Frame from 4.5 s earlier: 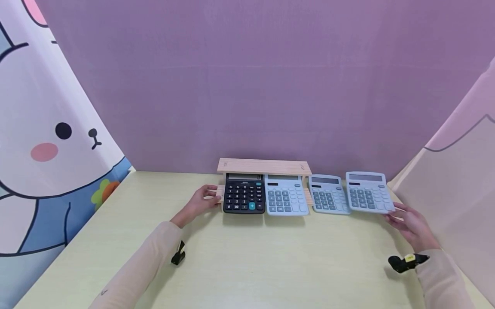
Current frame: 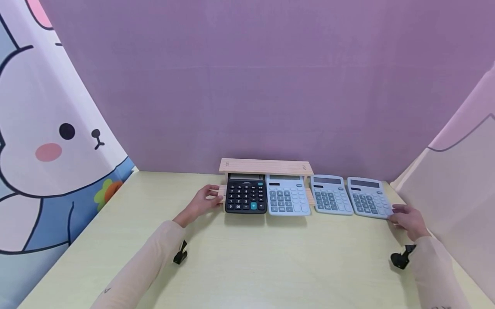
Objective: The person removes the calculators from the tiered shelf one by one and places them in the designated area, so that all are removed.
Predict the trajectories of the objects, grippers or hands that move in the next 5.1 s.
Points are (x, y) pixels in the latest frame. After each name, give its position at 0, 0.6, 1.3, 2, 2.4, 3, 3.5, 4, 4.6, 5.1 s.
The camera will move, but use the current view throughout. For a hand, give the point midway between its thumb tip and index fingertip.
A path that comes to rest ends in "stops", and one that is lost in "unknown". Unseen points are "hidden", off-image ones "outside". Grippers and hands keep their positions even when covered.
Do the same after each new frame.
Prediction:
right hand: (391, 213) (385, 210) (360, 211) (337, 214) (325, 216) (309, 216) (306, 211) stops

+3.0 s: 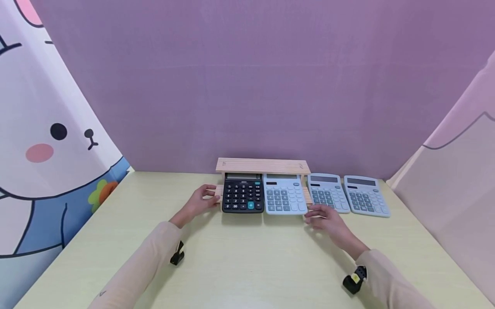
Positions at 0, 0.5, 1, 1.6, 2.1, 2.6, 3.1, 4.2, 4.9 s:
light blue calculator: (285, 194) (285, 194) (285, 194) (285, 194) (286, 195) (286, 197) (286, 199) (297, 199) (315, 204)
right hand: (307, 215) (303, 210) (304, 207) (304, 207) (305, 209) (306, 212) (306, 214) (317, 217) (336, 221)

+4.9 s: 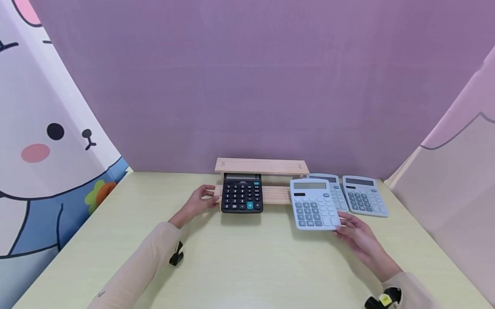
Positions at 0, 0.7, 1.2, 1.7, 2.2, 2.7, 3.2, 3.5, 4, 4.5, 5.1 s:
light blue calculator: (314, 204) (336, 210) (344, 215) (341, 221) stops
right hand: (334, 220) (359, 229) (367, 234) (366, 240) stops

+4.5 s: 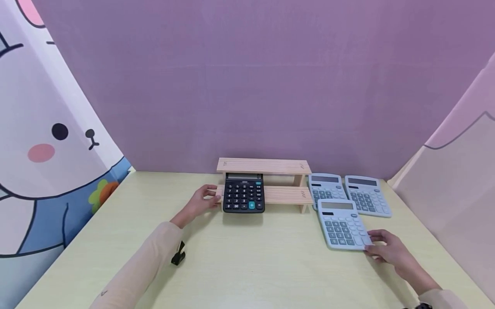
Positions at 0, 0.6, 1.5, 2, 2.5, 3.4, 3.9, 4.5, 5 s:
right hand: (367, 242) (369, 241) (354, 230) (334, 226) (312, 221) (276, 213) (265, 208) (262, 205) (261, 205)

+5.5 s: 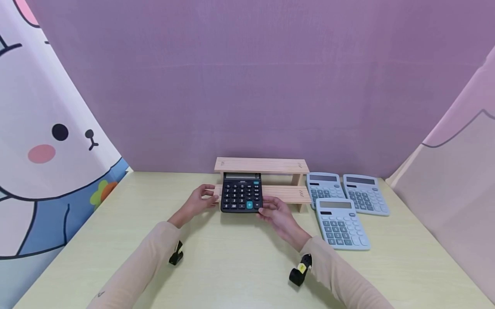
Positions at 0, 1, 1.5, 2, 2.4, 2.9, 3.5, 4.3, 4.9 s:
black calculator: (241, 193) (244, 195) (245, 196) (246, 197) (246, 197) (249, 197) (261, 198) (281, 199) (298, 196)
right hand: (259, 205) (262, 209) (263, 211) (263, 212) (264, 212) (268, 212) (280, 214) (299, 215) (317, 213)

